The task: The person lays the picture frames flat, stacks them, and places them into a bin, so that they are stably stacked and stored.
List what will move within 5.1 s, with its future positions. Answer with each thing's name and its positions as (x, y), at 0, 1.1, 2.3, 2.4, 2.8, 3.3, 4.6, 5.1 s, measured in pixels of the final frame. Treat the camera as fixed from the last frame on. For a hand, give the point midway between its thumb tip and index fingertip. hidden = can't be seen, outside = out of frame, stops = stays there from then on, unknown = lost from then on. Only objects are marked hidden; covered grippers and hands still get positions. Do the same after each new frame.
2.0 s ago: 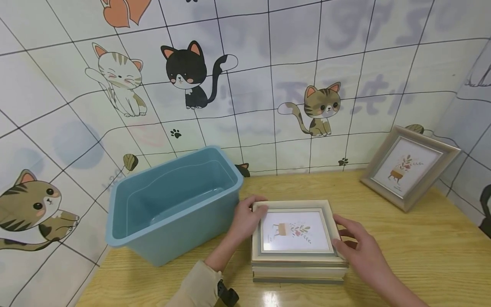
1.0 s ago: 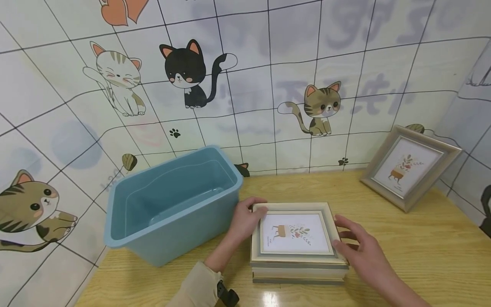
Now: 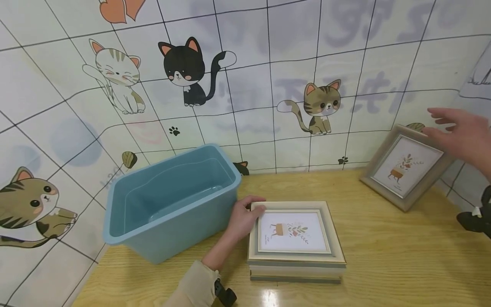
silver picture frame: (407, 166) hidden (352, 192) (343, 199) (319, 224) (313, 229) (330, 201) (314, 206)
left hand: (268, 204) (268, 204) (288, 173) (289, 169) (301, 173) (307, 186) (297, 191) (279, 185)

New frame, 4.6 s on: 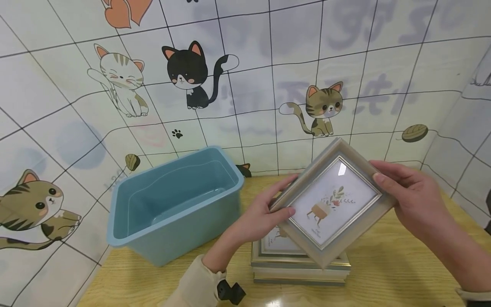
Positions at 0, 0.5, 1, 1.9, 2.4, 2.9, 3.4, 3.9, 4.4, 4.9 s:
silver picture frame: (333, 203) (317, 208) (302, 224) (297, 226) (297, 226) stops
blue plastic bin: (177, 205) (177, 205) (177, 205) (177, 205) (177, 205) (177, 205) (177, 205) (178, 204) (183, 201) (195, 197)
left hand: (300, 193) (282, 187) (272, 196) (271, 200) (272, 200) (256, 191) (168, 200) (131, 204) (133, 202) (144, 197)
right hand: (374, 171) (361, 189) (346, 222) (341, 230) (342, 228) (328, 181) (251, 160) (220, 164) (228, 169) (241, 166)

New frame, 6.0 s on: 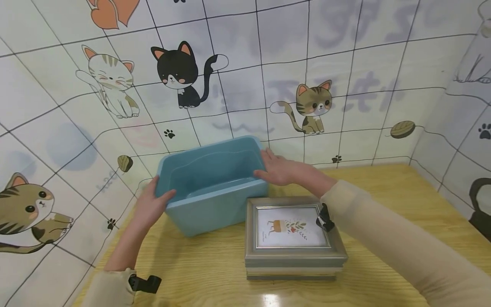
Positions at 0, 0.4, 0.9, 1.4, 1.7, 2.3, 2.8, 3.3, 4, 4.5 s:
blue plastic bin: (214, 185) (228, 180) (248, 177) (262, 173) stops
left hand: (167, 182) (182, 176) (201, 169) (216, 164) (218, 163) (200, 174) (235, 213) (252, 220) stops
right hand: (262, 160) (278, 158) (298, 156) (314, 154) (315, 154) (341, 157) (336, 212) (331, 219) stops

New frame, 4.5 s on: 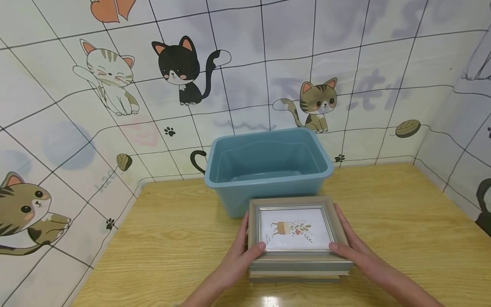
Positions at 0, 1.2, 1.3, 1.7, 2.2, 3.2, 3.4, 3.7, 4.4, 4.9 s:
silver picture frame: (296, 229) (292, 233) (291, 233) (290, 231) (297, 226) (291, 199) (288, 188) (285, 168) (267, 126) (266, 130)
stack of cream and gold picture frames: (298, 273) (294, 277) (293, 277) (292, 273) (300, 274) (294, 259) (291, 248) (289, 228) (271, 167) (270, 166)
left hand: (257, 223) (254, 231) (254, 230) (253, 227) (257, 223) (240, 199) (237, 188) (234, 167) (229, 122) (235, 130)
right hand: (336, 221) (336, 227) (336, 228) (336, 227) (347, 222) (353, 192) (352, 182) (347, 158) (313, 116) (305, 119)

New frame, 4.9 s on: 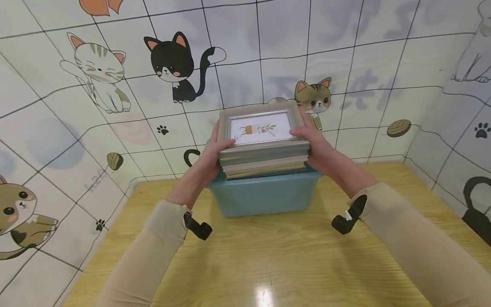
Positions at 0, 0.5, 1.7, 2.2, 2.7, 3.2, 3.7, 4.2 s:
silver picture frame: (261, 129) (259, 135) (261, 140) stops
left hand: (230, 129) (234, 133) (242, 140) stops
right hand: (300, 118) (294, 123) (287, 137) stops

